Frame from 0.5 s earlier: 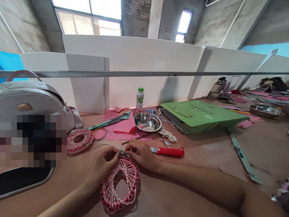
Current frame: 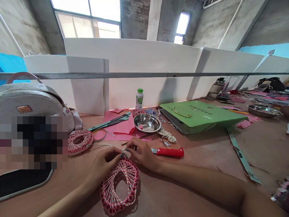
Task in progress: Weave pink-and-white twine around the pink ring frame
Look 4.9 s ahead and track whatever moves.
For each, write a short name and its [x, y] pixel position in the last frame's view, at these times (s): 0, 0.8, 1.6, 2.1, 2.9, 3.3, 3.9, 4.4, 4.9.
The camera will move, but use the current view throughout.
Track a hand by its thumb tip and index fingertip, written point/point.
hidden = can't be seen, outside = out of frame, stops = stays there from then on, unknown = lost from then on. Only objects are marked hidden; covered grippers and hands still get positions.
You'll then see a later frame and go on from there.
pink ring frame woven with twine: [120, 186] [120, 186] [119, 186] [115, 194] [118, 191] [117, 192] [117, 189] [116, 194] [116, 194]
pink-and-white twine: [125, 153] [124, 153] [125, 153] [126, 155] [129, 152] [130, 152] [128, 149] [130, 155] [143, 150]
left hand: [124, 155]/[125, 157] [123, 154]/[124, 158] [127, 157]/[125, 159] [130, 169]/[126, 168] [129, 164]/[126, 165] [130, 165]/[127, 166] [125, 157]/[123, 160] [127, 162]/[124, 163] [128, 160]/[124, 161]
right hand: [126, 149]/[127, 150] [129, 144]/[129, 146] [134, 150]/[126, 149] [133, 154]/[125, 154] [155, 112]/[154, 113] [153, 101]/[152, 101] [130, 155]/[128, 155] [136, 154]/[133, 153] [155, 133]/[154, 142]

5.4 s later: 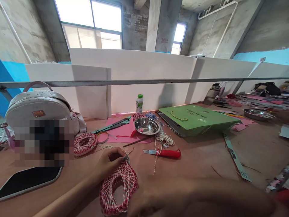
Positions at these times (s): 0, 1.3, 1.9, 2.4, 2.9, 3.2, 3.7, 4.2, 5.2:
pink-and-white twine: [155, 164] [141, 158] [133, 151] [140, 148] [144, 144] [145, 147] [140, 153] [135, 155] [138, 152]
right hand: outside [150, 149]/[149, 147] [132, 142]/[133, 143] [147, 124]/[144, 124] [154, 117]/[153, 131] [151, 123]/[154, 131] [145, 143]/[135, 136] [137, 147]/[136, 149] [135, 146]/[136, 147]

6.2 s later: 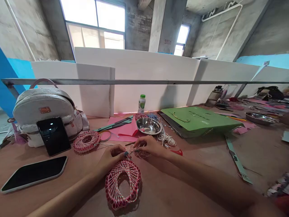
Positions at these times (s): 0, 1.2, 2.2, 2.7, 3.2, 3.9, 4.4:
pink ring frame woven with twine: [123, 184] [121, 188] [121, 190] [122, 186] [123, 187] stops
pink-and-white twine: [138, 153] [131, 157] [129, 161] [128, 154] [130, 157] stops
left hand: [131, 153]/[128, 156] [132, 155]/[131, 155] [130, 156]/[128, 157] [129, 154]/[128, 151] [130, 159]/[130, 159] [129, 157]/[128, 157] [134, 162]/[130, 160]
right hand: [137, 150]/[134, 149] [130, 155]/[136, 150] [129, 162]/[132, 154] [129, 153]/[130, 153] [129, 158]/[131, 159] [129, 157]/[130, 156] [131, 154]/[129, 153]

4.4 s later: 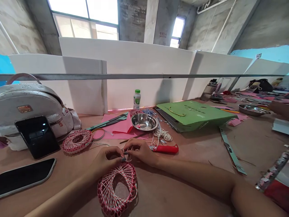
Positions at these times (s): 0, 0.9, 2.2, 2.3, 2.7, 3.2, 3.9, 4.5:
pink ring frame woven with twine: [117, 189] [118, 183] [118, 186] [118, 187] stops
left hand: [128, 160]/[124, 159] [127, 153]/[122, 155] [123, 154]/[121, 156] [124, 154]/[121, 156] [125, 153]/[120, 153] [126, 157]/[124, 155] [125, 153]/[121, 149] [121, 149]/[118, 150]
right hand: [125, 152]/[123, 151] [126, 159]/[127, 157] [126, 153]/[125, 154] [126, 152]/[124, 154] [124, 153]/[126, 153] stops

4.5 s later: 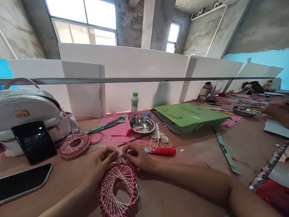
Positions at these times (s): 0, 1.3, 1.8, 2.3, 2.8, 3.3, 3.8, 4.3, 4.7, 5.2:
pink-and-white twine: [121, 159] [124, 161] [122, 158] [123, 159] [124, 164] [124, 162] [124, 161] [124, 160] [123, 161] [123, 164]
left hand: [119, 152]/[116, 153] [127, 161]/[123, 158] [121, 154]/[119, 151] [122, 155]/[120, 154] [127, 162]/[125, 160] [124, 161]/[121, 161] [124, 163]/[122, 163] [124, 161]/[121, 162] [126, 162]/[121, 163] [124, 158]/[119, 162]

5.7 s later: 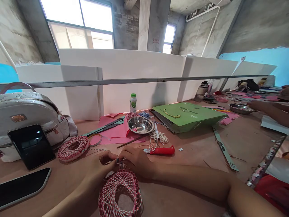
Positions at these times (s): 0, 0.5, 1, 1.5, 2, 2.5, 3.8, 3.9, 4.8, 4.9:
left hand: [122, 160]/[117, 162] [120, 160]/[116, 159] [114, 163]/[118, 159] [114, 161]/[118, 157] [116, 162]/[117, 159] [116, 159]/[118, 158] [118, 161]/[118, 157] [118, 162]/[119, 156] [117, 159]/[119, 158] [117, 160]/[118, 159]
right hand: [120, 160]/[120, 162] [122, 160]/[122, 158] [119, 158]/[120, 159] [124, 157]/[126, 155] [120, 160]/[120, 157] [122, 160]/[122, 160] [122, 160]/[122, 159] [122, 161]/[122, 161] [119, 159]/[120, 157] [119, 159]/[120, 157]

